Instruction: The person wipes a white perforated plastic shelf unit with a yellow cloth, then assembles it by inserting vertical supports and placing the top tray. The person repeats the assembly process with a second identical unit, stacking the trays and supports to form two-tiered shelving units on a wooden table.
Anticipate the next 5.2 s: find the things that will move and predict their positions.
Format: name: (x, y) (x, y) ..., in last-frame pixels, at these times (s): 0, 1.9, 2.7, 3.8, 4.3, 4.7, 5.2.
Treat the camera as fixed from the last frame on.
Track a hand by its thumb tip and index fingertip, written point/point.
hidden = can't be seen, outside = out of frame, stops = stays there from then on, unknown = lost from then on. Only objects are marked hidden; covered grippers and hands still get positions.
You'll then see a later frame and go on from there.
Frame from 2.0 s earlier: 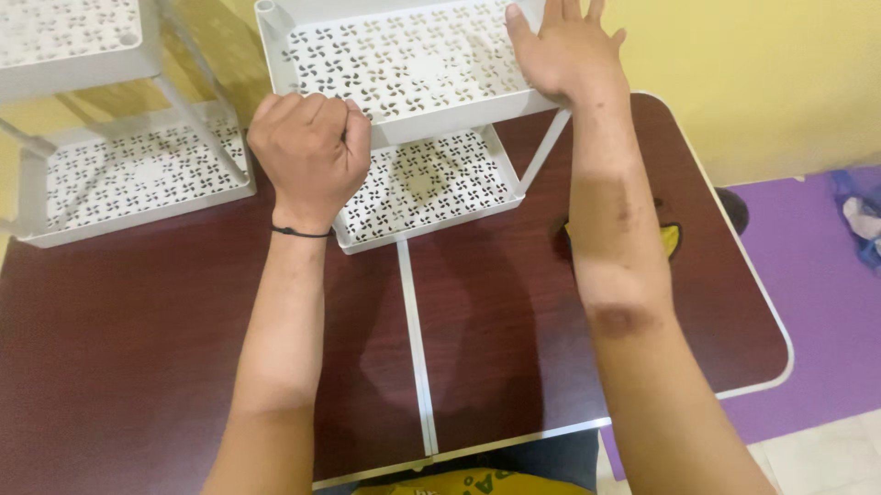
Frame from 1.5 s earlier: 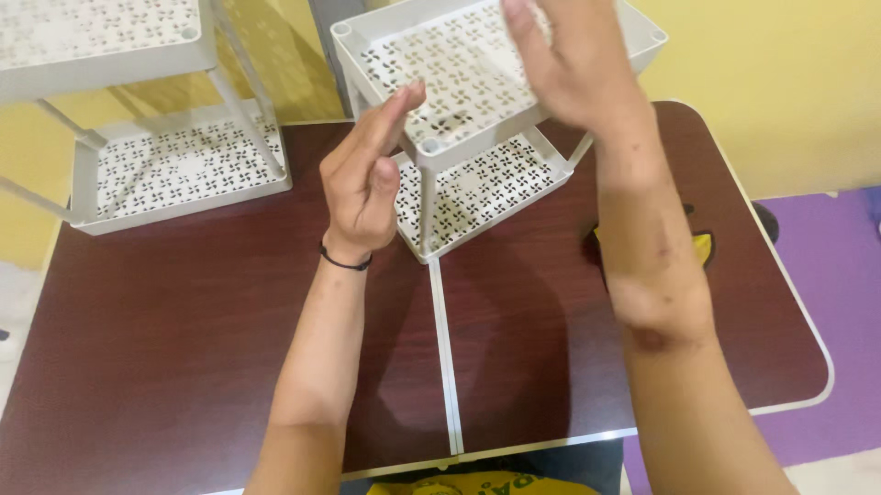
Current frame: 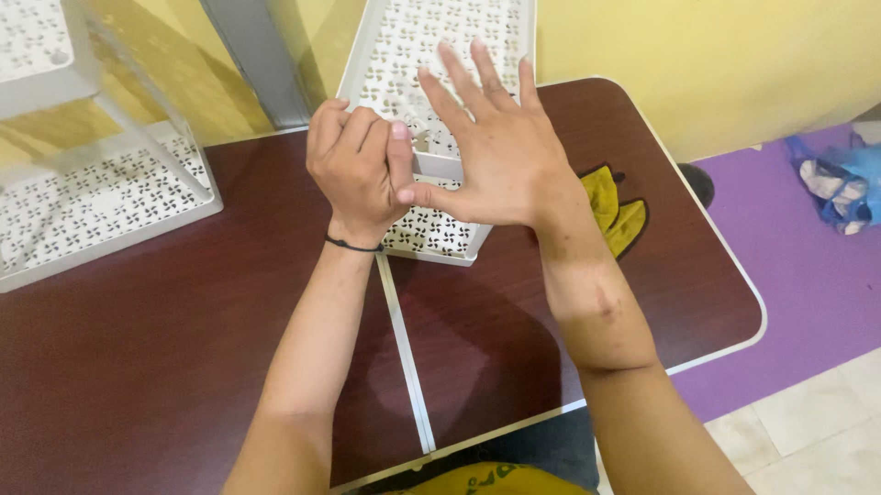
white two-tier plastic shelf unit: (438, 131) (413, 133) (437, 126) (472, 80) stops
white two-tier plastic shelf unit: (48, 131) (48, 131) (48, 131) (48, 131) (89, 179) (148, 207) (261, 241)
right hand: (403, 198)/(431, 78) (515, 66)/(519, 64) (568, 96)/(576, 68) (379, 159)/(391, 111) (186, 140)/(196, 94) (251, 103)/(258, 80) (328, 141)/(326, 105)

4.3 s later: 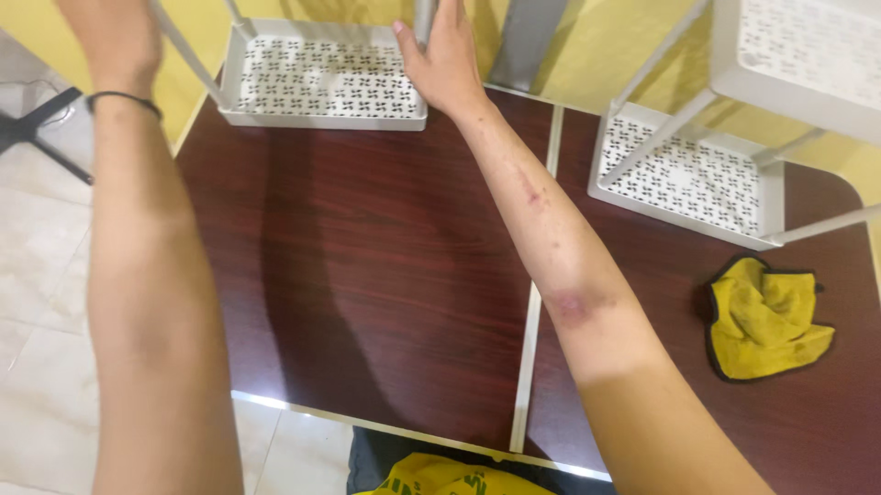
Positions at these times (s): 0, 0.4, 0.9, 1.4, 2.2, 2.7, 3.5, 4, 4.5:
white two-tier plastic shelf unit: (317, 34) (367, 95) (428, 168) (407, 158) (398, 161) (379, 153) (451, 134) (466, 108) (462, 108)
right hand: (401, 28)/outside (495, 24)/(518, 1) (536, 95)/(556, 56) (521, 129)/(538, 104) (502, 149)/(532, 113) (500, 177)/(530, 140) (596, 135)/(641, 84) (510, 124)/(542, 86) (506, 122)/(533, 109)

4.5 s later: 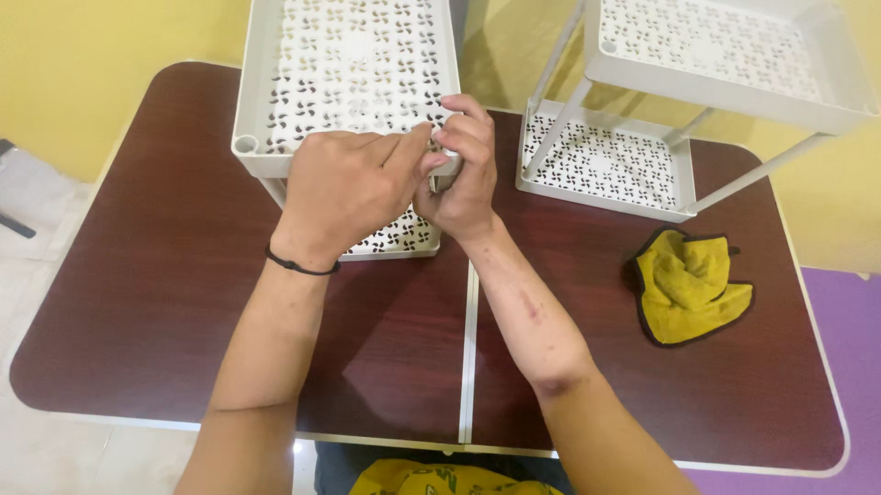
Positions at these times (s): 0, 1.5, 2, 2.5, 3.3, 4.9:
white two-tier plastic shelf unit: (361, 138) (364, 135) (373, 142) (370, 128) (383, 130) (341, 137)
left hand: (438, 156)/(421, 139) (388, 237)/(384, 233) (349, 62)/(282, 37) (345, 76)/(280, 57) (357, 77)/(295, 53) (383, 12)/outside
right hand: (424, 144)/(442, 131) (341, 54)/outside unknown

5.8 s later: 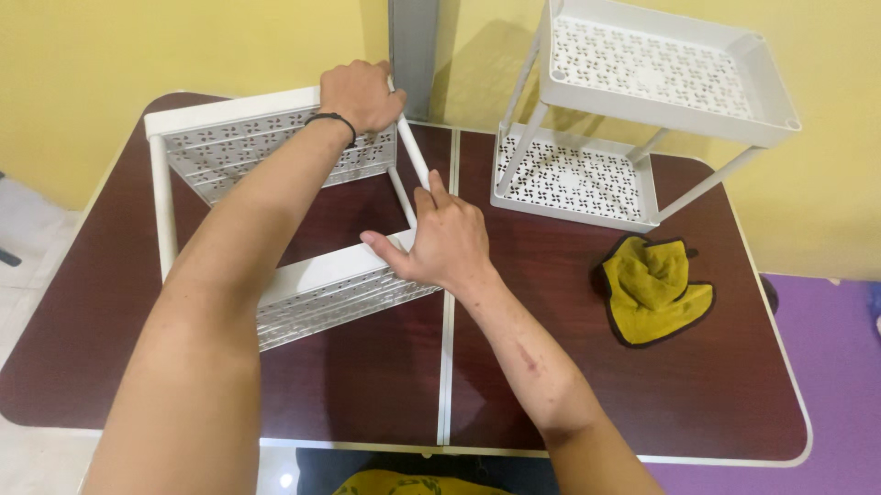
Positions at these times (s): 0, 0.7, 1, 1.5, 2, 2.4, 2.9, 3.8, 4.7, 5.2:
white two-tier plastic shelf unit: (300, 213) (297, 212) (290, 209) (257, 192) (311, 132) (360, 150) (367, 165) (329, 172) (337, 204) (328, 201)
left hand: (398, 94)/(379, 82) (411, 101)/(393, 90) (407, 110)/(389, 86) (377, 74)/(349, 43) unknown
right hand: (369, 238)/(424, 200) (377, 234)/(419, 210) (372, 238)/(416, 215) (354, 286)/(388, 189) (421, 248)/(443, 128) (441, 171)/(451, 130) (400, 146)/(439, 139) (372, 209)/(398, 131) (405, 204)/(448, 174) (425, 217)/(454, 177)

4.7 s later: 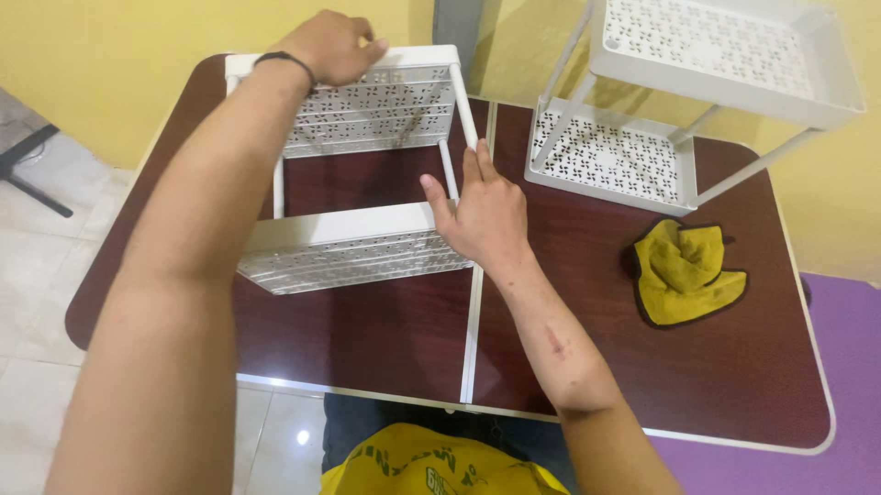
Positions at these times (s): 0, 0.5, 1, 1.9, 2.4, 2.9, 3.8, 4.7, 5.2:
white two-tier plastic shelf unit: (361, 176) (352, 172) (387, 131) (398, 156) (374, 135) (358, 145) (388, 150) (374, 165) (380, 172)
left hand: (382, 45)/(364, 36) (478, 71)/(461, 51) (345, 6)/outside (351, 134)/(271, 105) (312, 38)/(259, 5) (374, 91)/(291, 22) (395, 96)/(348, 13) (453, 68)/outside (457, 104)/(410, 17)
right hand: (430, 180)/(475, 150) (448, 194)/(481, 154) (494, 194)/(517, 168) (485, 39)/outside (417, 126)/(438, 80) outside (439, 99)/(498, 69) outside outside

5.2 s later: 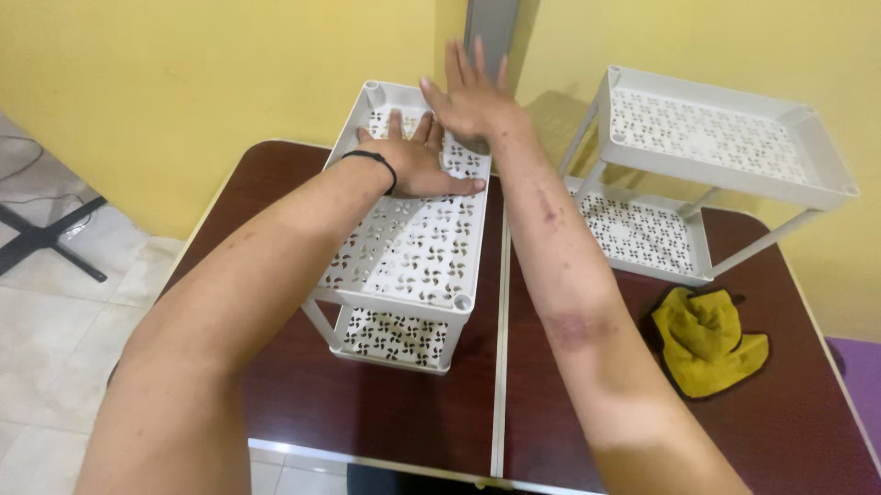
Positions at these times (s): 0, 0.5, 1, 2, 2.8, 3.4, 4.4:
white two-tier plastic shelf unit: (405, 250) (397, 192) (389, 185) (382, 203) (363, 215) (393, 224) (358, 210)
left hand: (478, 194)/(437, 122) (413, 183)/(404, 132) (453, 170)/(403, 119) (445, 193)/(390, 135) (242, 208)/(267, 189) (343, 215)/(284, 213) (297, 204)/(261, 172)
right hand: (423, 80)/(452, 33) (471, 138)/(511, 179) (516, 19)/(529, 30) (512, 152)/(498, 123) (465, 236)/(472, 228) (469, 275)/(478, 255) (474, 277)/(491, 220)

